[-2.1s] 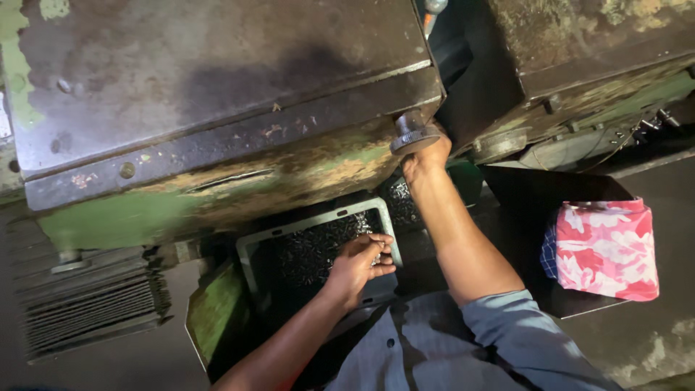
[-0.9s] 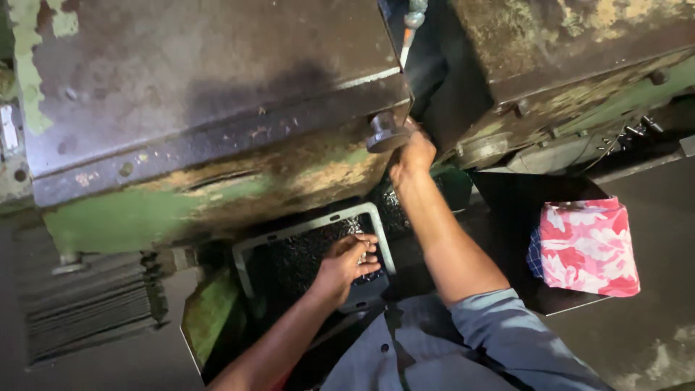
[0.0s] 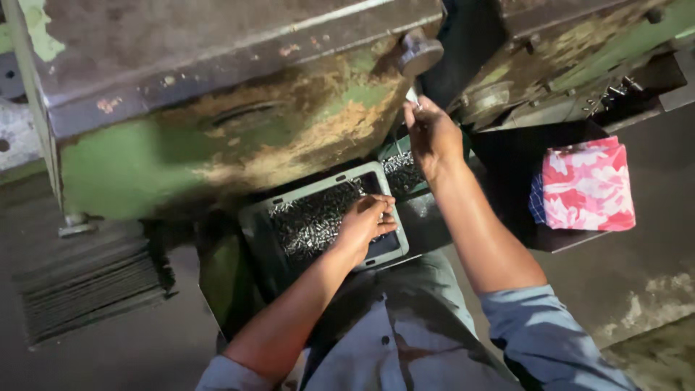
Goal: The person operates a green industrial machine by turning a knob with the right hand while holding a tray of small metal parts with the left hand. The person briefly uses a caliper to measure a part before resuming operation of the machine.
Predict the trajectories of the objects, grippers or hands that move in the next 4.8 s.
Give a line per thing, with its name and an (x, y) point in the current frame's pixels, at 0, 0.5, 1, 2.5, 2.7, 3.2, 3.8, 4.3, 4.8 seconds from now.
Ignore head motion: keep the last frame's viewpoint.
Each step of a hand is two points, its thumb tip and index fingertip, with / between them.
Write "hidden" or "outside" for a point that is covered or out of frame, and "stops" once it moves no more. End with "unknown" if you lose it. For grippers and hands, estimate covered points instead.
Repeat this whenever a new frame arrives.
handful of small metal pins: (382, 217) (391, 216) (395, 223) stops
thin shiny metal piece: (413, 99) (406, 86) (405, 79) hidden hidden (406, 99) (409, 93) (413, 87) hidden
left hand: (383, 203)/(391, 203) (393, 202)/(402, 203) (397, 209)/(406, 210) stops
right hand: (421, 106)/(418, 98) (416, 90)/(413, 85) (409, 81)/(406, 77) (404, 90)/(401, 82) (405, 90)/(403, 81) (410, 101)/(410, 100) (416, 91)/(407, 84) (414, 90)/(411, 83) (408, 90)/(405, 84)

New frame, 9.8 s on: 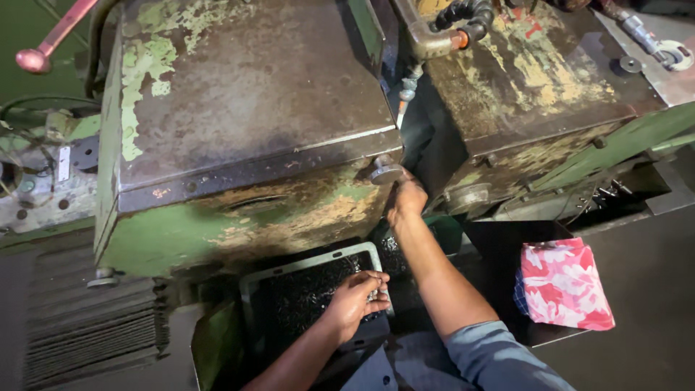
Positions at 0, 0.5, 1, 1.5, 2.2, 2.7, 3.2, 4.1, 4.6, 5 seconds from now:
right hand: (396, 171)/(390, 164) (394, 171)/(389, 164) (404, 180)/(402, 176) (403, 172)/(398, 168) (398, 173)/(396, 166) (395, 173)/(392, 164) (395, 172)/(392, 164) (395, 170)/(393, 165) (398, 181)/(395, 168) (399, 184)/(398, 171)

